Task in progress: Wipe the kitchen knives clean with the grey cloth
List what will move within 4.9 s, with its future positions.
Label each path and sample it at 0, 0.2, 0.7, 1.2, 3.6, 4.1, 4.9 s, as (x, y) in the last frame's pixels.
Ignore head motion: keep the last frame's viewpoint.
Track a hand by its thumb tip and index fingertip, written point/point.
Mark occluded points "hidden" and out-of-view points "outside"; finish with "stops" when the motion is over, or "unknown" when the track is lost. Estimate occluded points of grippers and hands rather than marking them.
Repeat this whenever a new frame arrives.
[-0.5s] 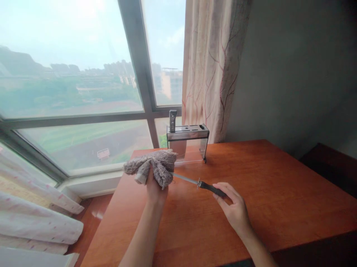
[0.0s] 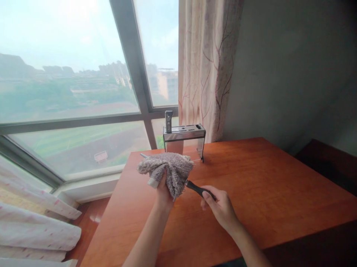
grey fluffy cloth: (157, 167) (159, 167) (160, 168) (165, 168) hidden (160, 167) (168, 169)
right hand: (204, 192)/(198, 192) (211, 190)/(203, 193) (210, 188)/(206, 187) (207, 189)/(203, 184) (196, 187)/(192, 182) (210, 186)/(206, 181) (206, 194)/(201, 186)

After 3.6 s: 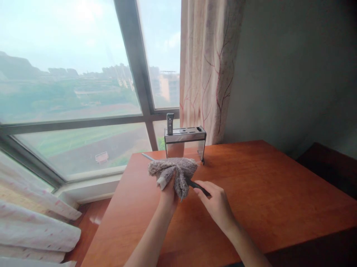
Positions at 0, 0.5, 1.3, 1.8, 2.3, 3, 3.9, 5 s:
grey fluffy cloth: hidden (161, 169) (169, 170) (149, 168) (154, 168) (174, 172) (198, 170) hidden
honing steel with black handle: (178, 176) (186, 178) (182, 179) (195, 185) (197, 183) (183, 178) (209, 167) (209, 175)
right hand: (197, 189)/(193, 184) (210, 188)/(207, 183) (207, 196)/(201, 188) (229, 192)/(220, 193) (227, 188)/(222, 187) (211, 188)/(208, 182) (208, 173)/(206, 165) unknown

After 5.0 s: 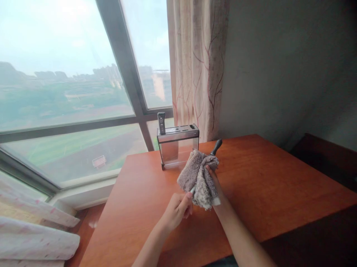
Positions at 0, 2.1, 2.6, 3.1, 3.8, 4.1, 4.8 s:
left hand: (190, 193)/(191, 216) (193, 196)/(191, 206) (193, 197)/(190, 206) (191, 192)/(193, 203) (188, 189)/(190, 199) (186, 189)/(187, 199) (189, 189)/(191, 201)

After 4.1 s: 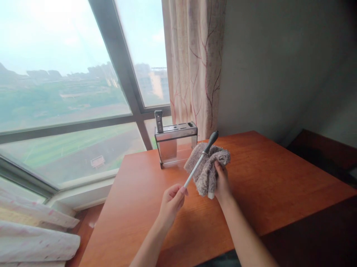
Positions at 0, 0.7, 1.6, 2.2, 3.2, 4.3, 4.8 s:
grey fluffy cloth: (207, 168) (208, 168) (209, 166) (206, 169) (202, 170) (203, 176) (205, 178)
honing steel with black handle: (196, 168) (197, 171) (196, 173) (197, 173) (198, 173) (201, 171) (205, 176)
left hand: (185, 187)/(186, 197) (187, 187)/(189, 199) (187, 187)/(191, 201) (191, 191)/(192, 202) (190, 191)/(191, 187) (188, 189)/(192, 190) (189, 191)/(191, 200)
right hand: (217, 162)/(211, 159) (210, 163)/(212, 161) (208, 164)/(213, 158) (208, 164)/(210, 160) (208, 164)/(206, 161) (213, 162)/(195, 166) (218, 165)/(201, 170)

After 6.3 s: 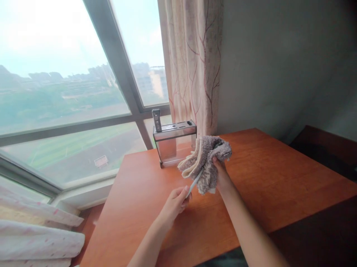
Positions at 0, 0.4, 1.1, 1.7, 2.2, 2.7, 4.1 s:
honing steel with black handle: (198, 178) (197, 174) (198, 173) (199, 174) (198, 172) (197, 171) (197, 174)
left hand: (190, 186)/(190, 199) (188, 187)/(189, 193) (188, 189)/(188, 189) (190, 188)/(191, 188) (190, 189)/(190, 190) (187, 187)/(187, 188) (189, 188)/(190, 194)

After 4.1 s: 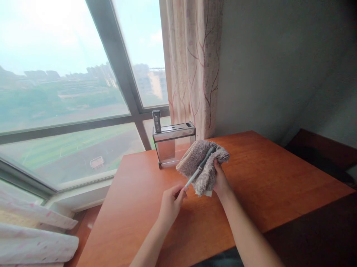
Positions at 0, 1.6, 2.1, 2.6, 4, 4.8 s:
grey fluffy cloth: (202, 165) hidden (209, 164) hidden (210, 161) (210, 161)
honing steel with black handle: (195, 175) (196, 183) (196, 180) (198, 182) (197, 178) (193, 176)
left hand: (187, 188)/(188, 195) (190, 191)/(192, 202) (191, 191)/(187, 198) (194, 193)/(193, 200) (188, 190)/(189, 196) (181, 189)/(182, 186)

